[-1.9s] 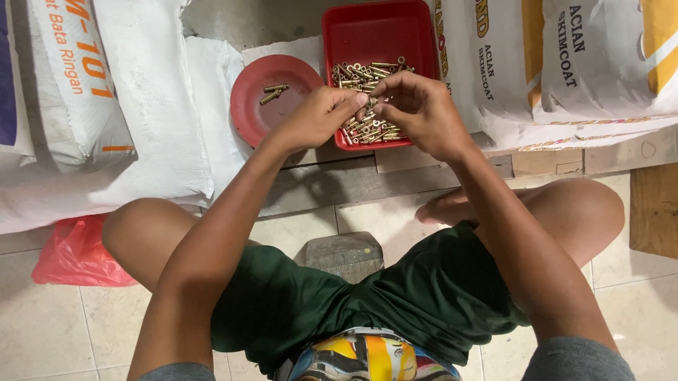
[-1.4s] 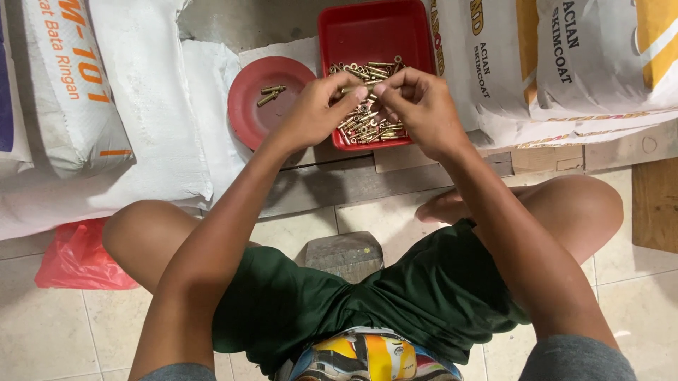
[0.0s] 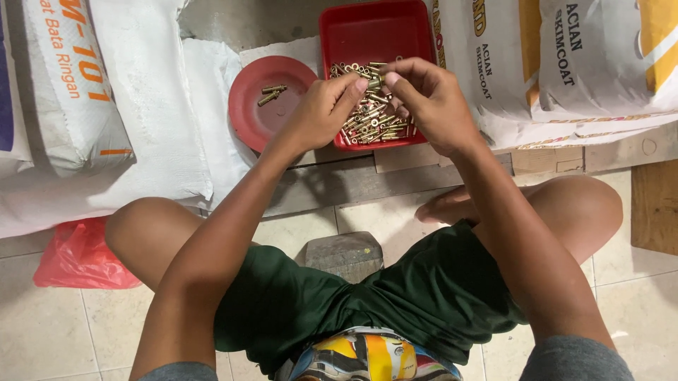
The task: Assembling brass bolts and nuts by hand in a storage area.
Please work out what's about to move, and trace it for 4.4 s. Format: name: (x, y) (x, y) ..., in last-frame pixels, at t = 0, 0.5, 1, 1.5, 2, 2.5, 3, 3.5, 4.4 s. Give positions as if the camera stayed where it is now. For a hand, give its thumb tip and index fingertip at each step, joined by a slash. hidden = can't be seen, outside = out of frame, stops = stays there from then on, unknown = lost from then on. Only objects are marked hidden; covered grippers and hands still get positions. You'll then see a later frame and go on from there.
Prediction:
left hand: (365, 84)/(352, 108) (366, 85)/(350, 108) (366, 74)/(351, 106) (369, 88)/(373, 85) (369, 90)/(368, 85) (368, 90)/(363, 87) (371, 84)/(369, 95) (371, 85)/(373, 80) (372, 87)/(373, 81)
right hand: (388, 77)/(379, 76) (385, 87)/(378, 75) (383, 91)/(382, 78) (379, 90)/(383, 88) (382, 91)/(380, 82) (378, 83)/(384, 92) (383, 90)/(376, 82) (380, 89)/(378, 80) (378, 90)/(379, 86)

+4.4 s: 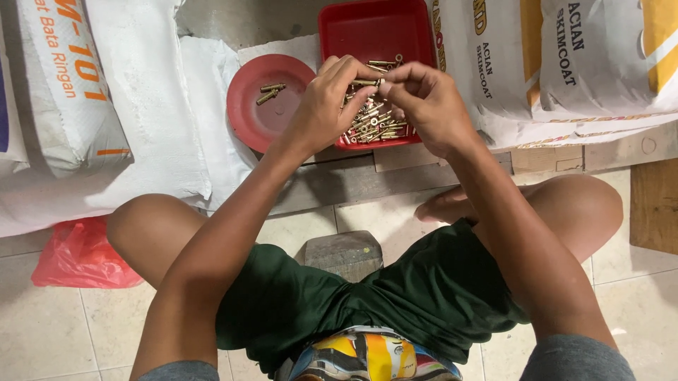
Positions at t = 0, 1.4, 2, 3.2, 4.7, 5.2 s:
left hand: (374, 87)/(374, 82) (379, 74)/(377, 83) (380, 82)/(392, 96) (372, 61)/(381, 65) (354, 65)/(355, 40) (284, 70)/(288, 62)
right hand: (380, 90)/(381, 86) (387, 84)/(386, 75) (373, 95)/(371, 83) (412, 64)/(414, 42) (431, 57)/(431, 44) (339, 92)/(329, 84)

